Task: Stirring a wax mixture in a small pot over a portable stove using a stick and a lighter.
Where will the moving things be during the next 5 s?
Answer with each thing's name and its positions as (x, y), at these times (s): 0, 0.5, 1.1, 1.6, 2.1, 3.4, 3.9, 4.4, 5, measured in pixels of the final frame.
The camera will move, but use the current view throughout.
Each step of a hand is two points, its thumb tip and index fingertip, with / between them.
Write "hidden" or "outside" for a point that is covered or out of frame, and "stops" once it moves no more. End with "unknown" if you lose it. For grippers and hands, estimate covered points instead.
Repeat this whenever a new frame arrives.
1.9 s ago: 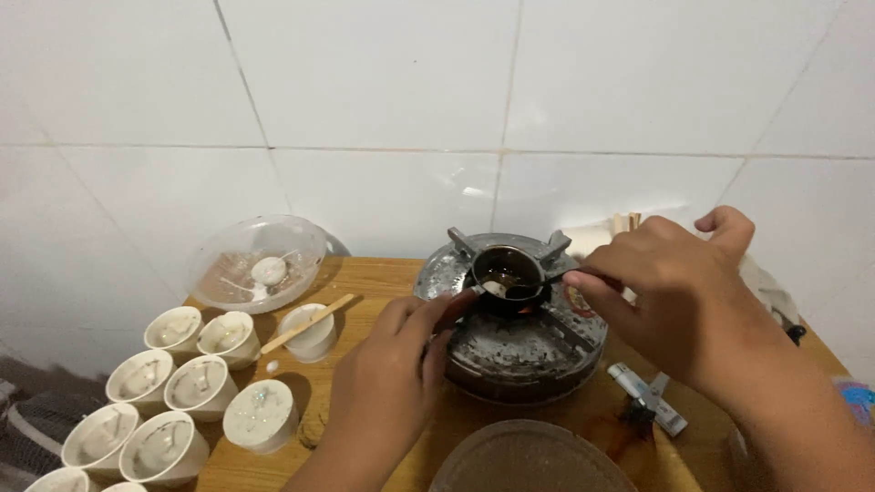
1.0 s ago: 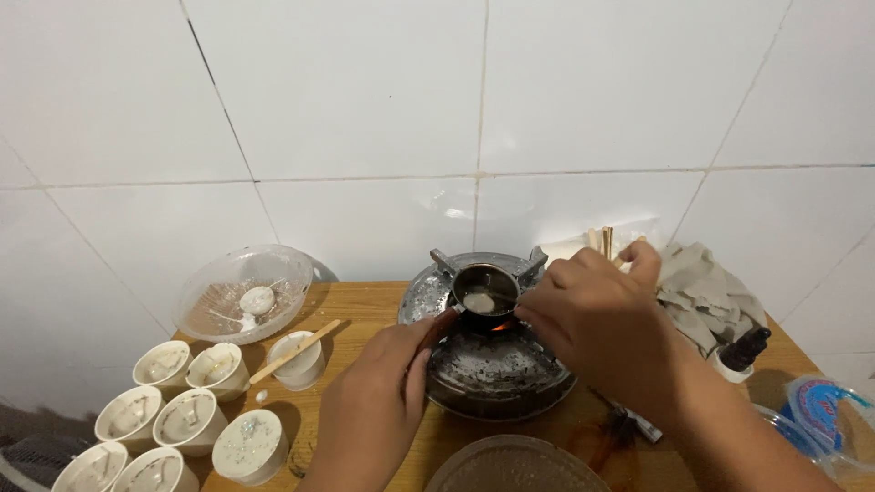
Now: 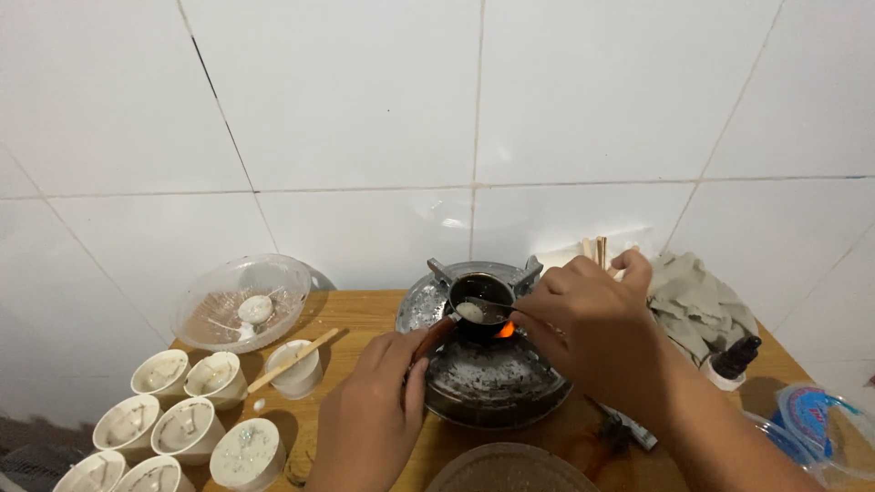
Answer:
thin metal stirring spoon: (496, 305) (513, 309) (497, 305) (517, 306) (504, 299) (501, 305) (516, 300) (512, 293) (517, 283)
right hand: (517, 314)/(528, 323) (538, 315)/(541, 323) (516, 316)/(521, 319) (540, 300)/(554, 323) (522, 310)/(527, 316) (520, 309)/(528, 320) (545, 301)/(556, 319) (539, 294)/(552, 310) (546, 288)/(558, 315)

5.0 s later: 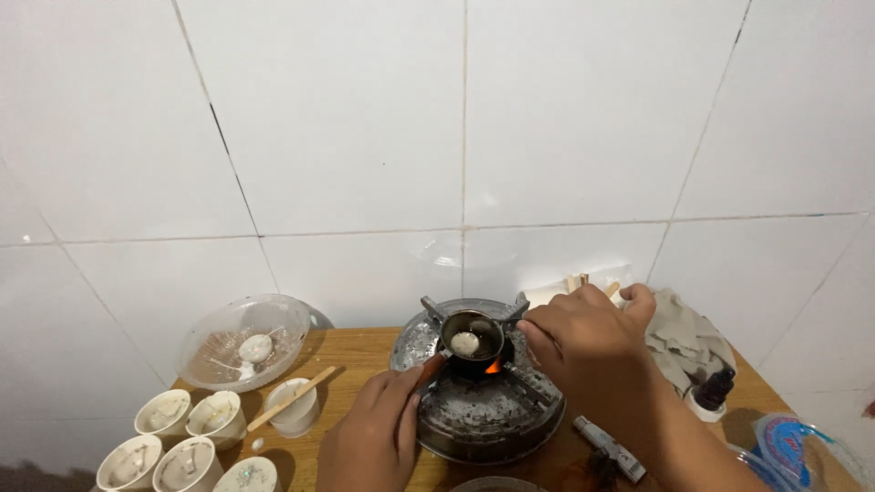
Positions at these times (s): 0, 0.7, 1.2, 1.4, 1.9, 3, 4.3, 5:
thin metal stirring spoon: (503, 321) (504, 328) (502, 332) (504, 335) (494, 332) (502, 341) (500, 341) (500, 332)
right hand: (529, 326)/(542, 351) (529, 321)/(554, 360) (529, 326)/(551, 362) (524, 336)/(533, 354) (521, 330)/(530, 347) (523, 346)/(531, 357) (520, 341)/(531, 361) (519, 332)/(521, 349)

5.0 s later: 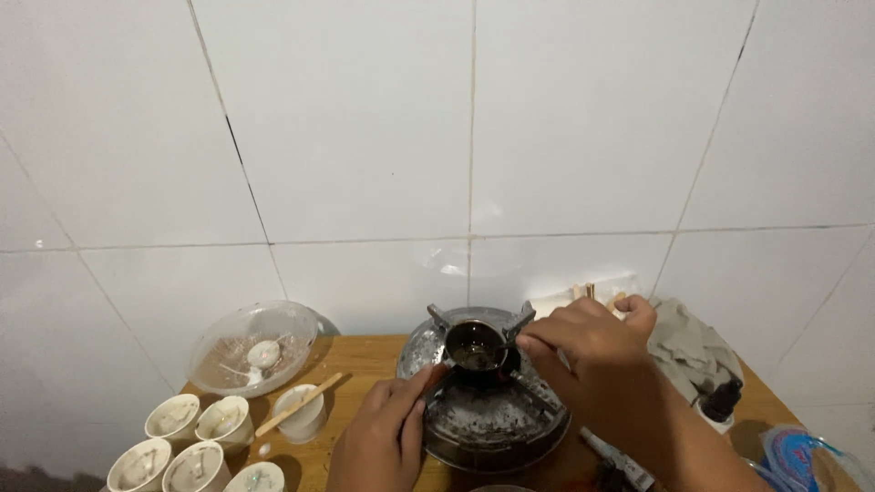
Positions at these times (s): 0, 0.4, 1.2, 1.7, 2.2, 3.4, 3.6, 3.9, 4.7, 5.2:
thin metal stirring spoon: (506, 346) (488, 359) (501, 358) (487, 364) (508, 355) (502, 345) (496, 346) (491, 361) (503, 345) (512, 353)
right hand: (525, 346)/(526, 363) (511, 360)/(516, 372) (520, 357)/(527, 370) (508, 370)/(514, 376) (529, 354)/(540, 369) (527, 349)/(535, 361) (515, 354)/(524, 362) (510, 370)/(515, 378) (524, 347)/(537, 360) (530, 350)/(562, 384)

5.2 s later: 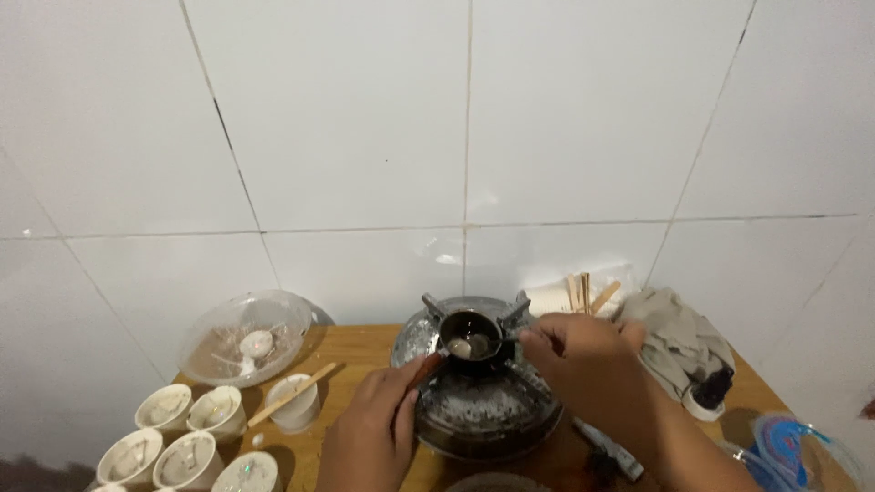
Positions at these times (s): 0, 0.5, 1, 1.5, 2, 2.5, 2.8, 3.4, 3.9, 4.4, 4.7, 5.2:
small metal pot with wooden handle: (470, 339) (469, 343) (471, 343) (471, 342) (470, 341) (469, 343) (470, 343) (469, 344) (467, 346) (464, 356) stops
thin metal stirring spoon: (507, 340) (507, 343) (510, 343) (501, 337) (501, 332) (495, 349) (499, 344) (507, 334) (505, 347) (490, 369) (509, 379) (484, 361)
left hand: (408, 401)/(429, 360) (408, 400)/(425, 362) (408, 400)/(427, 361) (407, 402)/(426, 360) (408, 401)/(426, 360) (408, 401)/(427, 362) (409, 401)/(426, 361) (410, 400)/(425, 360) (413, 401)/(418, 360) (419, 405)/(406, 351) (420, 408)/(400, 348) (420, 413)/(429, 371)
right hand: (526, 337)/(557, 371) (534, 329)/(562, 373) (536, 331)/(569, 375) (523, 341)/(529, 347) (522, 339)/(528, 347) (517, 357)/(529, 368) (519, 351)/(535, 363) (522, 345)/(531, 349) (521, 335)/(553, 380) (498, 368)/(546, 410) (527, 406)/(543, 388) (491, 365)/(490, 357)

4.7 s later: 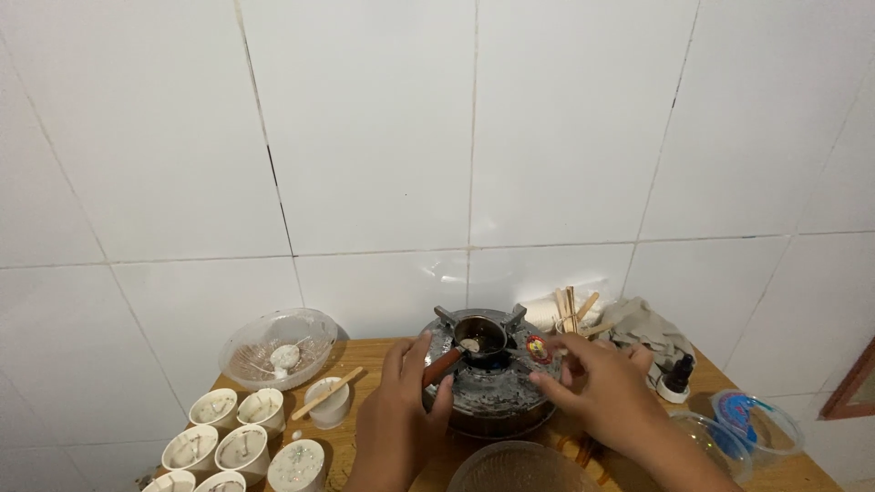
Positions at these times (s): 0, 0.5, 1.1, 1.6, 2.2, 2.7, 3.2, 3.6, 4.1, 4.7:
small metal pot with wooden handle: (480, 340) (477, 341) (477, 341) (479, 341) (482, 340) (481, 339) (476, 332) (480, 323) (480, 322) (463, 322)
thin metal stirring spoon: (517, 355) (496, 342) (506, 331) (522, 354) (532, 350) (529, 328) (513, 304) (516, 302) (519, 302) (496, 320)
left hand: (447, 382)/(428, 335) (446, 388)/(451, 355) (433, 385)/(445, 354) (434, 386)/(442, 352) (436, 382)/(451, 350) (439, 382)/(442, 352) (437, 373)/(433, 355) (438, 370)/(433, 349) (436, 370)/(435, 348) (419, 361)/(416, 349)
right hand: (533, 374)/(544, 362) (502, 345)/(501, 341) (528, 352)/(516, 332) (553, 378)/(546, 367) (559, 370)/(554, 359) (559, 323)/(554, 320) (534, 293)/(526, 294) (534, 297)/(526, 295) (546, 300)/(548, 311) (530, 330)/(540, 347)

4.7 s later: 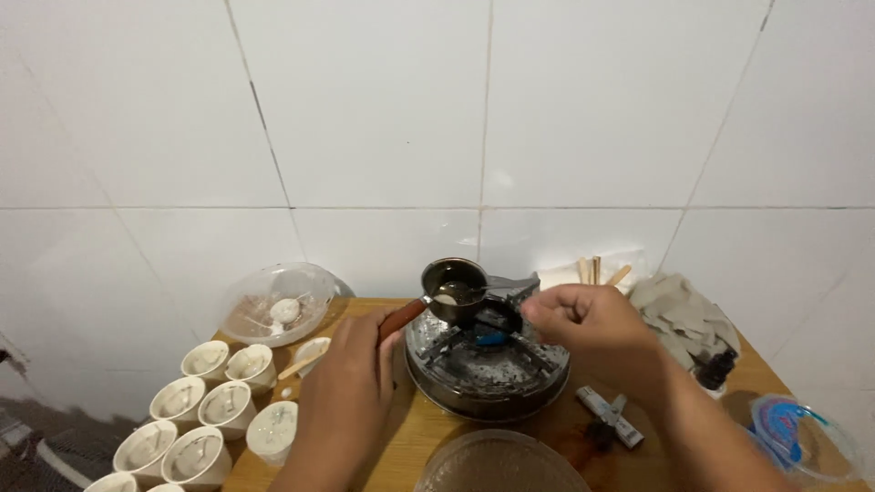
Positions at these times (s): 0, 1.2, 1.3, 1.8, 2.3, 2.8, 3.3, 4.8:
small metal pot with wooden handle: (454, 288) (359, 370) (360, 368) (361, 362) stops
thin metal stirring spoon: (489, 291) (387, 364) (388, 362) (393, 356) hidden hidden hidden hidden
orange-handled scissors: (600, 430) (600, 430) (600, 430) (600, 430) (600, 430) (600, 430) (623, 394) (506, 293)
left hand: (393, 331)/(397, 315) (319, 435)/(309, 404) (320, 430)/(311, 405) (342, 434)/(312, 400) (418, 334)/(399, 307) (431, 366)/(422, 338) (427, 361)/(426, 334) (450, 335)/(448, 355)
right hand: (526, 307)/(538, 326) (558, 386)/(608, 414) (561, 386)/(603, 418) (569, 384)/(622, 405) (595, 366)/(630, 380) (643, 368)/(618, 358) (581, 436)/(581, 452) (488, 266)/(489, 288)

